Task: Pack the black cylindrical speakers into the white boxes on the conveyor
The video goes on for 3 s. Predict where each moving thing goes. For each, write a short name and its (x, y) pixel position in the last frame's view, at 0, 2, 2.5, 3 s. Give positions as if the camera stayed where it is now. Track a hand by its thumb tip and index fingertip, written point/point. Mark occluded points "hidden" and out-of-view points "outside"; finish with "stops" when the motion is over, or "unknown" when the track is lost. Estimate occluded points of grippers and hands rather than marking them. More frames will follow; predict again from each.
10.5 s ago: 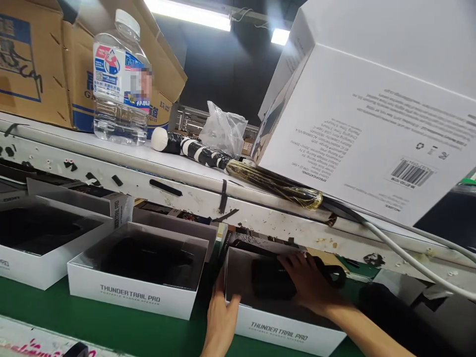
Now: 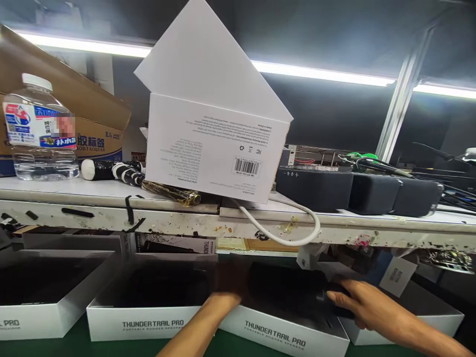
black cylindrical speaker: (286, 291) (252, 290) (247, 293) (244, 295)
white Thunder Trail Pro box: (283, 311) (262, 308) (253, 310) (258, 311)
left hand: (242, 276)/(244, 271) (225, 285)/(233, 272) (217, 287)/(225, 275) (224, 295)/(220, 274)
right hand: (327, 290)/(332, 298) (261, 313)/(249, 275) (254, 321)/(247, 276) (246, 322)/(241, 274)

